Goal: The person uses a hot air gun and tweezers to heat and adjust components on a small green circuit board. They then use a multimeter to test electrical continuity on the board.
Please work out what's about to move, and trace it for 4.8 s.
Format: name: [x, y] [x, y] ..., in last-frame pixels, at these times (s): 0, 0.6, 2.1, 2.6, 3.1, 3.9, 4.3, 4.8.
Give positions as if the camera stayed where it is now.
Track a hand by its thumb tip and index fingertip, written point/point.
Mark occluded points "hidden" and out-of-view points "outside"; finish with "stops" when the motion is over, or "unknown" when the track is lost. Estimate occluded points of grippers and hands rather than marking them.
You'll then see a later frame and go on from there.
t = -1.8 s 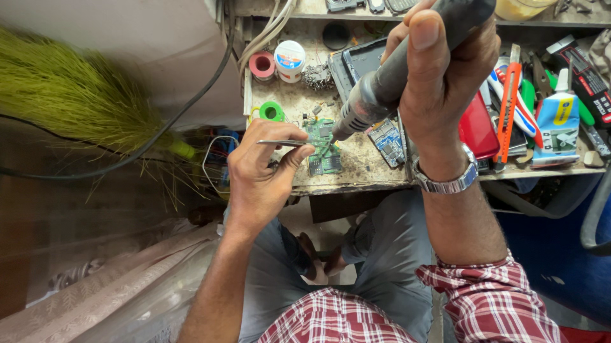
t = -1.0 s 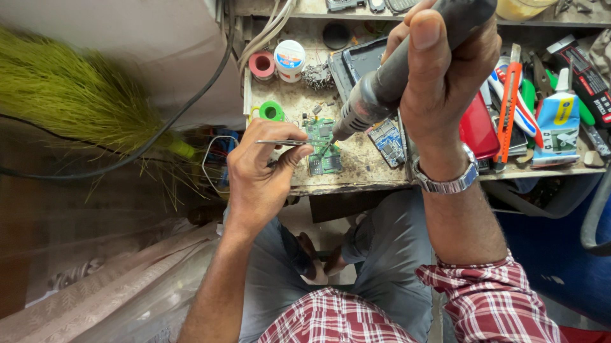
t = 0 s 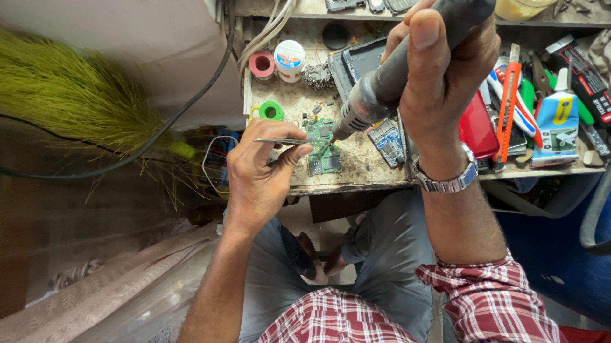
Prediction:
right hand: [426, 34]/[415, 25] [427, 33]/[416, 26] [424, 33]/[412, 26] [426, 29]/[414, 22] [435, 19]/[420, 30] [432, 24]/[421, 21] [430, 28]/[422, 18] [438, 20]/[423, 30]

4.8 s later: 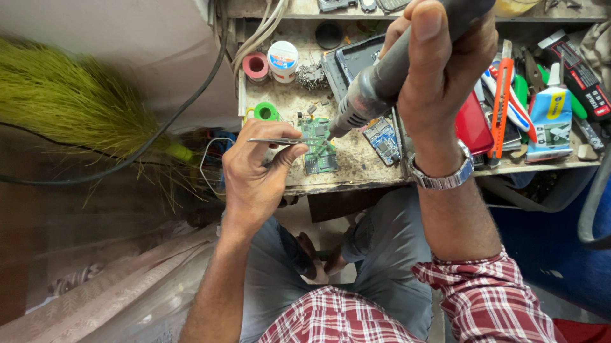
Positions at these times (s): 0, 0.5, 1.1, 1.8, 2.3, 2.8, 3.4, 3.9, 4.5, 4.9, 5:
grey hot air gun: [392, 71] [396, 70] [394, 70] [394, 69] [448, 51] [541, 48] [605, 74] [594, 79] [541, 82] [509, 84] [497, 84]
right hand: [427, 22]/[413, 31] [435, 18]/[419, 27] [431, 21]/[415, 27] [431, 21]/[414, 25] [554, 18]/[529, 13] outside/[588, 42] outside outside outside/[583, 80] outside/[571, 65] outside/[575, 52]

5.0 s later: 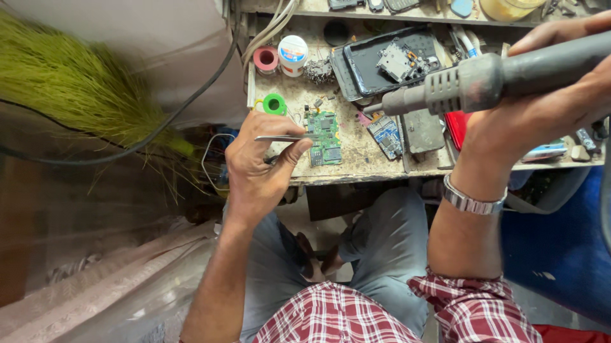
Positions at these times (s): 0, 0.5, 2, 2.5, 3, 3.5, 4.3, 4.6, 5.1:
grey hot air gun: [498, 78] [444, 78] [405, 78] [412, 78] [547, 54] [561, 55] stops
right hand: [610, 70]/[574, 46] [536, 27]/[503, 25] [445, 39]/[428, 37] [467, 33]/[449, 28] [582, 64]/[593, 49] outside/[591, 62] outside/[597, 63] outside/[606, 55] outside/[596, 60]

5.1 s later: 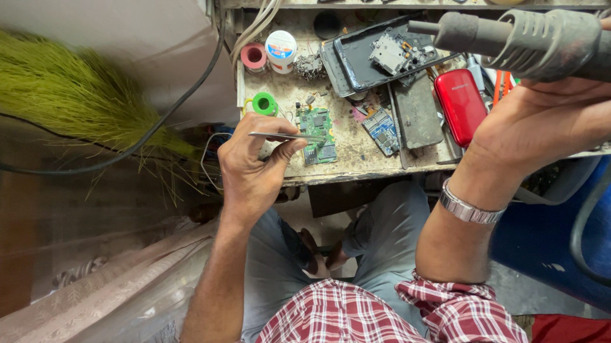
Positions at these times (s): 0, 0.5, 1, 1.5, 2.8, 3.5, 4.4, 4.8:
grey hot air gun: [561, 45] [557, 48] [557, 47] [556, 49] [548, 61] [524, 80] [446, 81] [418, 81]
metal tweezers: [282, 135] [281, 135] [280, 135] [280, 133] [282, 134] [270, 130] stops
left hand: [306, 141]/[290, 129] [306, 142]/[290, 130] [305, 142]/[288, 130] [305, 140]/[287, 128] [305, 140]/[289, 128] [296, 134]/[279, 123] stops
right hand: outside/[595, 45] outside/[586, 50] outside/[587, 50] outside/[594, 50] outside/[572, 69] [511, 59]/[582, 54] [524, 49]/[498, 38] [485, 37]/[464, 35]

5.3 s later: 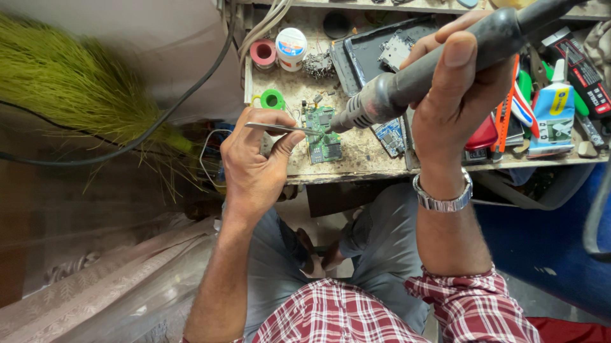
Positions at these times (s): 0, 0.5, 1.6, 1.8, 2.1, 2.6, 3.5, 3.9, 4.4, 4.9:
grey hot air gun: [412, 83] [408, 84] [561, 49] [558, 50] [559, 50] [556, 51] [552, 56] [552, 56] [551, 58] [457, 82]
right hand: [461, 50]/[445, 40] [450, 51]/[435, 44] [609, 50]/[602, 44] outside/[588, 51] outside/[580, 55] outside/[574, 60] outside/[572, 64] outside/[579, 62] outside/[584, 62] [546, 48]/[517, 42]

